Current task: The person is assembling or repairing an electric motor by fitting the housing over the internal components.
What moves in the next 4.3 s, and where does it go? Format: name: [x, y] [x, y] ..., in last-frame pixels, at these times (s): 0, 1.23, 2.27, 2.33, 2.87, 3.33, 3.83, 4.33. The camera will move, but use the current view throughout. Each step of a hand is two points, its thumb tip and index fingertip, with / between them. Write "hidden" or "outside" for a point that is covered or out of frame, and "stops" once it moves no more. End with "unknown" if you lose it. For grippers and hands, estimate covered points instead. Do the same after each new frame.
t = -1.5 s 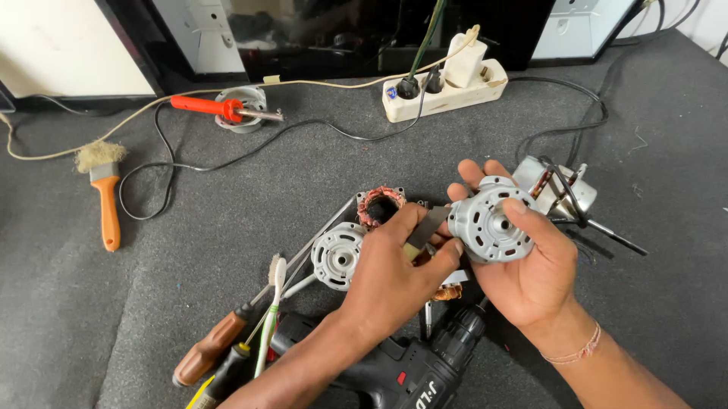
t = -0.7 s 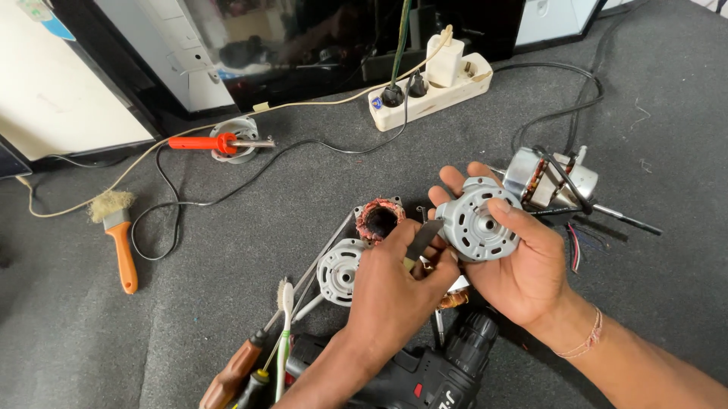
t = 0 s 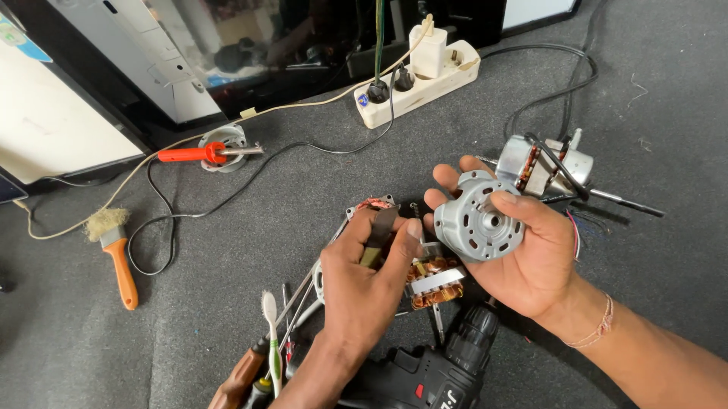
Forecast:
round silver motor end cover: [483, 218] [462, 208] [484, 206] [485, 208] [479, 212] stops
small knife blade: [380, 233] [393, 225] [440, 243] [437, 240] hidden hidden hidden hidden
left hand: [415, 231]/[412, 233] [417, 233]/[426, 240] [435, 251]/[428, 257] [432, 248]/[426, 253] [426, 244]/[416, 255] stops
right hand: [499, 203]/[468, 162] [498, 187]/[445, 147] [514, 170]/[457, 152] [511, 172]/[454, 155] [501, 181]/[444, 163] stops

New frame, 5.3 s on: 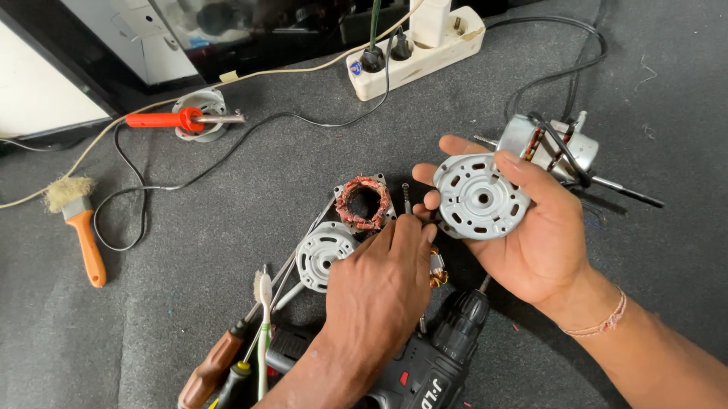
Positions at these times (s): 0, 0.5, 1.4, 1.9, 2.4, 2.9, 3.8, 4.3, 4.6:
left hand: [425, 229]/[411, 245] [428, 231]/[413, 247] [429, 231]/[416, 245] [422, 220]/[408, 233] [423, 223]/[406, 229] [423, 228]/[408, 230] [425, 226]/[409, 223] stops

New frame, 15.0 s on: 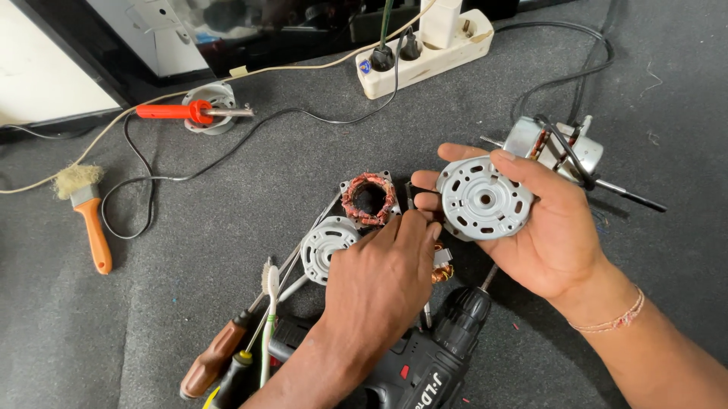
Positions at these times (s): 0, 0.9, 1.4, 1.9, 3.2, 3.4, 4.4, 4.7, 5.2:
right hand: [502, 163]/[444, 153] [502, 163]/[446, 151] [509, 161]/[450, 147] [508, 162]/[450, 147] [516, 159]/[459, 144] [520, 158]/[461, 140] [528, 163]/[475, 140] stops

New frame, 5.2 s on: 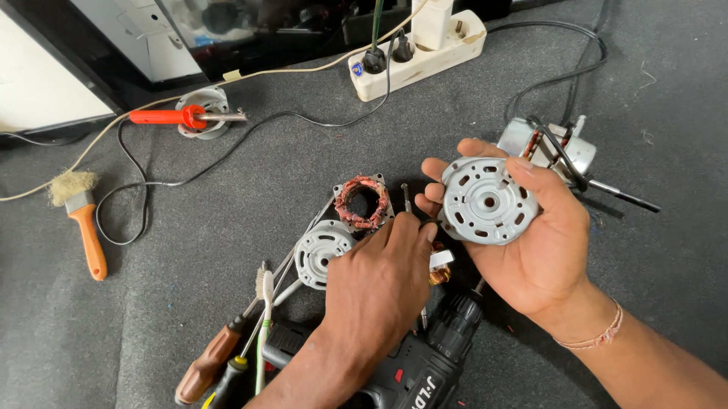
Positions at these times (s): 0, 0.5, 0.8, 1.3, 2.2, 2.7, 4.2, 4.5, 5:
right hand: [517, 170]/[466, 146] [512, 172]/[461, 148] [512, 172]/[461, 148] [511, 169]/[457, 149] [508, 168]/[454, 151] [506, 171]/[455, 153] [510, 166]/[454, 154] [512, 167]/[457, 151] [506, 168]/[451, 156]

